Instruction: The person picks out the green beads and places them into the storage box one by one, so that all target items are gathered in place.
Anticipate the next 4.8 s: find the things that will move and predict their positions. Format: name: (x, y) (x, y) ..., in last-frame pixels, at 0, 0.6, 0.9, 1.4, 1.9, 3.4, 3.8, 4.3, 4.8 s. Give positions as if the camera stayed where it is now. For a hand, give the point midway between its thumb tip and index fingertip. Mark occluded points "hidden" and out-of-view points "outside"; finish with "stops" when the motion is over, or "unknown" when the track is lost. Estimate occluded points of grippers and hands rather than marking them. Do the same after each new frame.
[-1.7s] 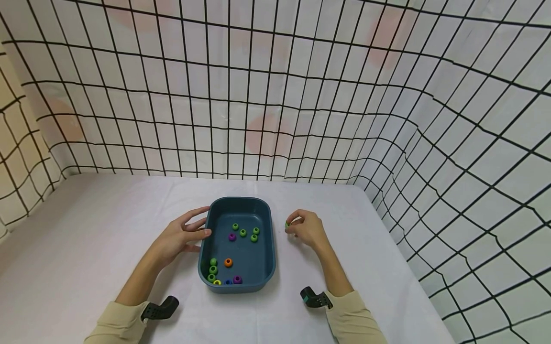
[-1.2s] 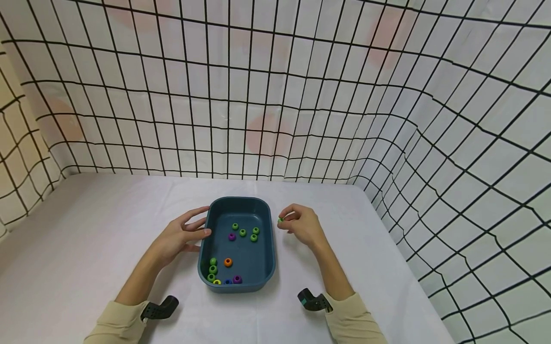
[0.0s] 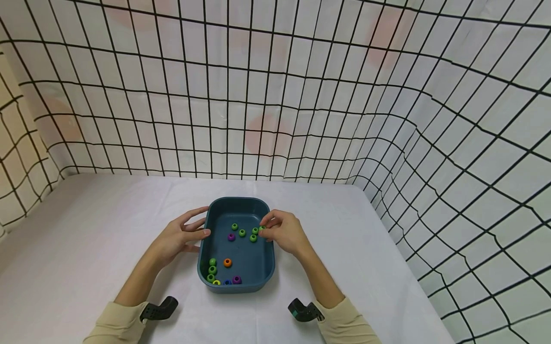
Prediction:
green bead: (261, 227) (262, 227) (262, 227) (262, 228) (262, 228) (246, 240) stops
right hand: (264, 229) (265, 229) (265, 229) (265, 230) (265, 229) (268, 222) (279, 217) (291, 216) (296, 217)

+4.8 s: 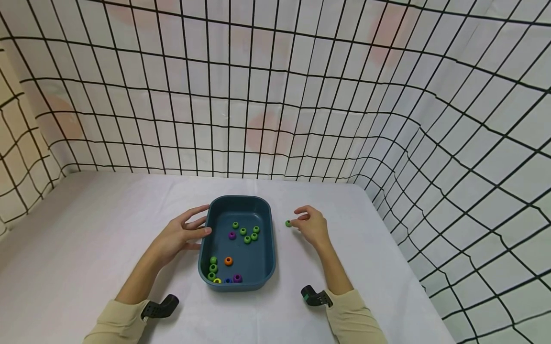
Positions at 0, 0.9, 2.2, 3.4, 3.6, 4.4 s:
green bead: hidden (295, 221) (294, 224) (289, 220) (287, 217) (279, 218)
right hand: (297, 217) (297, 222) (297, 226) (291, 219) (290, 218) (281, 218)

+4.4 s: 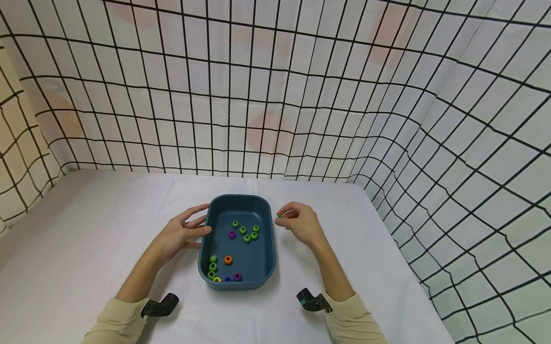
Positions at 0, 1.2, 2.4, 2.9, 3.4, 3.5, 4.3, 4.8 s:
green bead: (279, 217) (260, 226) (263, 228) (265, 229) (265, 229) (265, 229) (261, 257) (261, 257)
right hand: (281, 217) (262, 227) (265, 230) (267, 230) (266, 229) (266, 230) (266, 230) (269, 225)

